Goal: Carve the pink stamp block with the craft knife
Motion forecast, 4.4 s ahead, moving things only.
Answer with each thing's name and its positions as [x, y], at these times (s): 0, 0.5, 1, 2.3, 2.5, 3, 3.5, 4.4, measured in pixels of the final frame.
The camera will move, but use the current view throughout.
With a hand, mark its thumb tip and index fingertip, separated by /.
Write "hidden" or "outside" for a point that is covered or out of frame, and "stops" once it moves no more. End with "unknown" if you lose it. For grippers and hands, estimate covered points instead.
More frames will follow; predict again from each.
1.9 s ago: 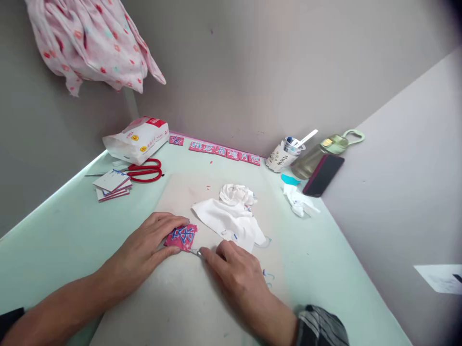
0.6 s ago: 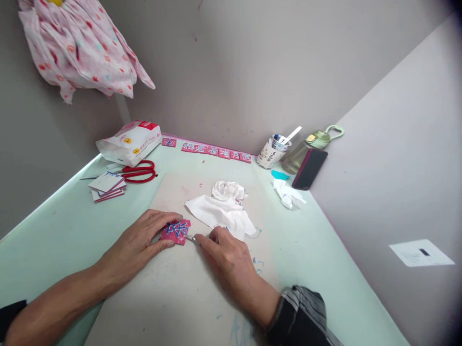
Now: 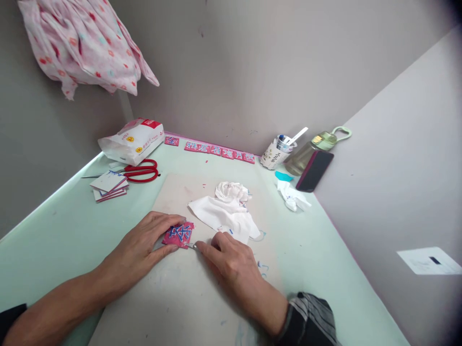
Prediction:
pink stamp block with blue character: [178, 235] [178, 234] [178, 236] [178, 237] [178, 235] [173, 226] [165, 225] [188, 249]
silver craft knife: [195, 247] [194, 247] [194, 248] [197, 248] [208, 244] [230, 244] [228, 241] [218, 240]
left hand: [179, 238]/[185, 222] [178, 238]/[186, 224] [179, 239]/[185, 222] [179, 241]/[182, 221] [176, 242]/[176, 221] [167, 234]/[173, 207] [169, 234]/[168, 202] [182, 262]/[194, 228]
right hand: [209, 252]/[199, 248] [207, 253]/[196, 248] [208, 253]/[197, 249] [207, 253]/[197, 248] [216, 249]/[203, 240] [218, 238]/[212, 233] [219, 223]/[210, 224] [201, 252]/[201, 244]

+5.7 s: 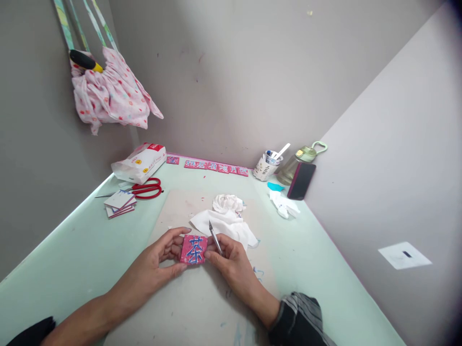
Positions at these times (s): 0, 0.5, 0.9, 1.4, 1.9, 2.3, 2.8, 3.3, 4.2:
pink stamp block with blue character: [193, 250] [193, 252] [195, 255] [188, 258] [181, 259] [182, 261] [182, 261] [183, 263] [176, 258]
silver craft knife: [217, 244] [217, 245] [214, 246] [209, 248] [220, 276] [228, 265] [226, 265] [218, 290] [209, 266]
left hand: [187, 259]/[190, 233] [190, 254]/[191, 239] [190, 255]/[191, 241] [181, 255]/[185, 238] [178, 265]/[187, 245] [179, 268]/[187, 245] [179, 267]/[188, 245] [185, 273]/[187, 248] [185, 256]/[182, 259]
right hand: [204, 251]/[203, 250] [204, 254]/[204, 250] [204, 254]/[205, 258] [209, 254]/[203, 261] [214, 258]/[199, 257] [216, 257]/[205, 264] [213, 259]/[204, 259] [209, 275]/[198, 275] [200, 300]/[194, 244]

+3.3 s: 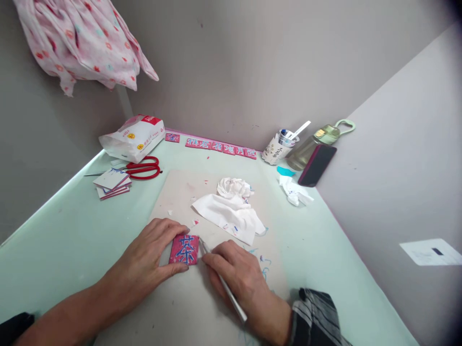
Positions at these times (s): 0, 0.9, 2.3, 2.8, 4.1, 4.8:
pink stamp block with blue character: [184, 250] [176, 246] [190, 257] [190, 258] [190, 265] [190, 267]
silver craft knife: [223, 283] [214, 259] [195, 247] [196, 247] [219, 249] [214, 256]
left hand: [186, 261]/[189, 235] [187, 245]/[183, 247] [192, 245]/[184, 252] [193, 245]/[185, 254] [195, 265]/[198, 269] [194, 263]/[196, 272]
right hand: [213, 266]/[200, 264] [203, 296]/[197, 234] [214, 267]/[196, 248] [212, 265]/[196, 249] [200, 262]/[206, 265] [210, 257]/[204, 267]

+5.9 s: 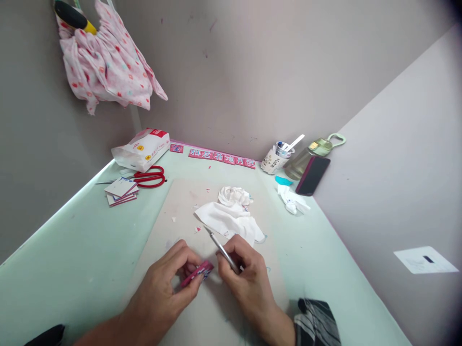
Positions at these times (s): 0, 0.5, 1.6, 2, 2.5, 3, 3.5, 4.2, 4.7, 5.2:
pink stamp block with blue character: [197, 273] [202, 259] [184, 260] [186, 259] [187, 262] [193, 249] [196, 251] [194, 255] stops
silver craft knife: [224, 253] [229, 240] [220, 245] [210, 253] [214, 248] [214, 247] [209, 260] stops
left hand: [198, 269]/[199, 277] [197, 254]/[194, 255] [200, 252]/[193, 258] [185, 239]/[193, 236] [186, 243]/[187, 257] [191, 241]/[190, 251] [194, 246]/[192, 252] [195, 249]/[192, 258] [191, 245]/[186, 257] [192, 248]/[189, 258]
right hand: [223, 258]/[224, 268] [222, 244]/[216, 249] [225, 252]/[214, 262] [217, 264]/[206, 259] [220, 257]/[213, 255] [221, 258]/[213, 243] [216, 271]/[203, 249] [216, 270]/[202, 249] [218, 270]/[203, 250] [216, 273]/[202, 253]

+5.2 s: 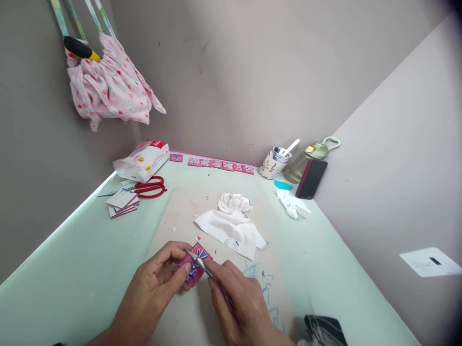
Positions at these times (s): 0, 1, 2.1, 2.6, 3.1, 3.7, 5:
pink stamp block with blue character: [194, 264] [195, 266] [196, 267] [195, 266] [197, 268] [202, 292] [206, 264]
silver craft knife: [211, 274] [211, 272] [212, 270] [216, 270] [221, 264] [223, 265] [237, 251]
left hand: [192, 259]/[189, 269] [195, 263]/[192, 275] [194, 263]/[192, 273] [195, 265]/[193, 270] [193, 268]/[194, 273] [205, 282]/[203, 286] [191, 252]/[194, 255]
right hand: [217, 284]/[202, 263] [216, 279]/[200, 259] [218, 276]/[204, 259] [220, 276]/[206, 259] [224, 270]/[211, 258] [210, 271]/[212, 286] [220, 251]/[223, 258]

